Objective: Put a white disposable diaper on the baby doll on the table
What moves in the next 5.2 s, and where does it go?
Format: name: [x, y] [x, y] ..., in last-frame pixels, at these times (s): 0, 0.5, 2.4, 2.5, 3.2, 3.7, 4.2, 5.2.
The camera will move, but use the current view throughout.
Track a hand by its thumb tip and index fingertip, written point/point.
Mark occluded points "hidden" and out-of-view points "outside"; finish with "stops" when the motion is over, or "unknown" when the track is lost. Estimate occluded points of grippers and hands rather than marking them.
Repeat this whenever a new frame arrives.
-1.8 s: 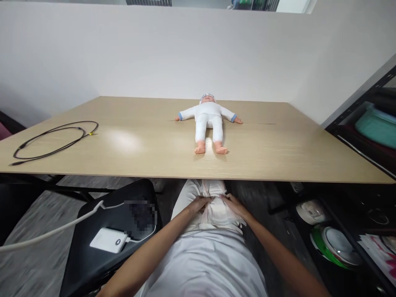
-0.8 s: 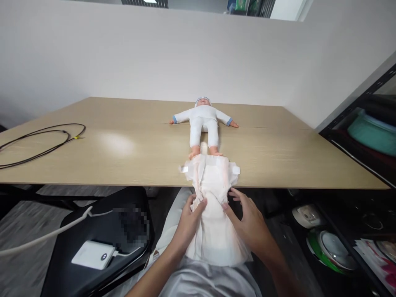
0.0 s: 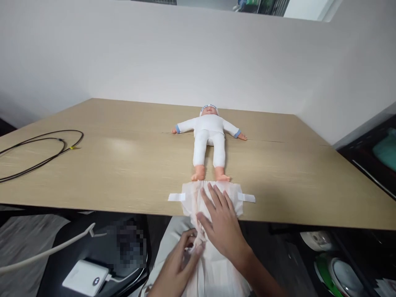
white disposable diaper: [212, 241] [207, 222] hidden [205, 161] [207, 156] [207, 151] [208, 133] [208, 141]
baby doll in white outfit: [209, 133] [209, 133] [202, 121] [205, 126] [207, 133] [206, 140] stops
left hand: [201, 248]/[200, 233] [194, 165]/[220, 163] [212, 141]/[221, 133] [213, 150]/[221, 141] [181, 161]/[198, 160] [193, 155]/[197, 155] [200, 116]/[197, 122] [201, 120]/[197, 132]

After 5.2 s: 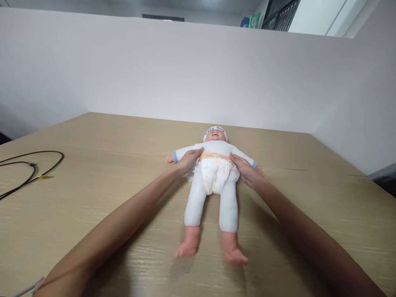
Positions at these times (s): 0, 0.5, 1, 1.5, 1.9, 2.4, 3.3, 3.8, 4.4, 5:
white disposable diaper: [216, 172] [216, 181] [213, 190] [214, 191] [213, 192] [213, 192] [213, 193] [213, 194] [214, 181] [211, 187]
left hand: [208, 147]/[202, 159] [204, 148]/[202, 151] [239, 182]/[234, 172] [237, 184]/[235, 172] [238, 188]/[235, 172] [237, 188]/[234, 172] [237, 187]/[234, 170] [235, 184]/[235, 168] [188, 169]/[184, 167] [187, 173]/[173, 180]
right hand: [227, 154]/[223, 158] [242, 172]/[243, 173] [239, 187]/[248, 192] [239, 190]/[246, 193] [239, 187]/[245, 186] unknown

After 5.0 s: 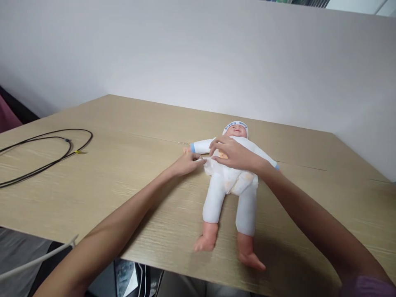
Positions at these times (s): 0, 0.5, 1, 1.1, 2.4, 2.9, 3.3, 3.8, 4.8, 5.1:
left hand: [208, 160]/[195, 165] [220, 148]/[209, 159] [225, 146]/[221, 159] [224, 147]/[221, 159] [231, 196]/[227, 196] [233, 187]/[222, 188] [233, 188]/[226, 188] [233, 186]/[220, 178] [230, 177]/[218, 175] [231, 179]/[224, 182]
right hand: [213, 158]/[212, 156] [231, 146]/[230, 152] [226, 152]/[234, 158] [228, 153]/[235, 157] [243, 210]/[246, 214] [239, 191]/[240, 193] [237, 196]/[239, 194] [237, 199]/[242, 187] [250, 183]/[253, 184] [251, 185]/[249, 186]

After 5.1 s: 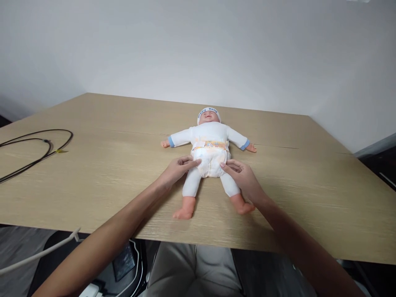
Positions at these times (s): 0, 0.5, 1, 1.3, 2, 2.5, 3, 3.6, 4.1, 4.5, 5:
left hand: [202, 161]/[199, 165] [203, 162]/[198, 164] [201, 161]/[194, 161] [204, 161]/[204, 163] [204, 160]/[206, 158] [205, 162]/[205, 160] [202, 159]/[205, 160] [195, 146]/[192, 143] [203, 143]/[198, 146] stops

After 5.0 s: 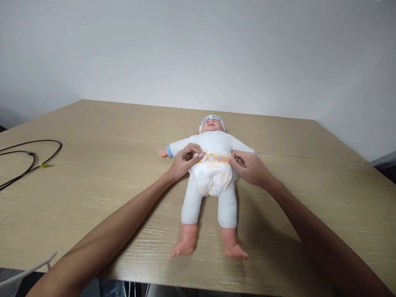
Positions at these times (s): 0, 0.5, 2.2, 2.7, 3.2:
white disposable diaper: [212, 174] [212, 173] outside outside outside
baby doll in white outfit: [212, 163] [212, 163] outside outside outside
left hand: [205, 156]/[201, 156] [204, 156]/[203, 156] outside outside outside
right hand: [228, 159]/[238, 167] [229, 155]/[233, 164] [298, 261]/[274, 231] outside outside

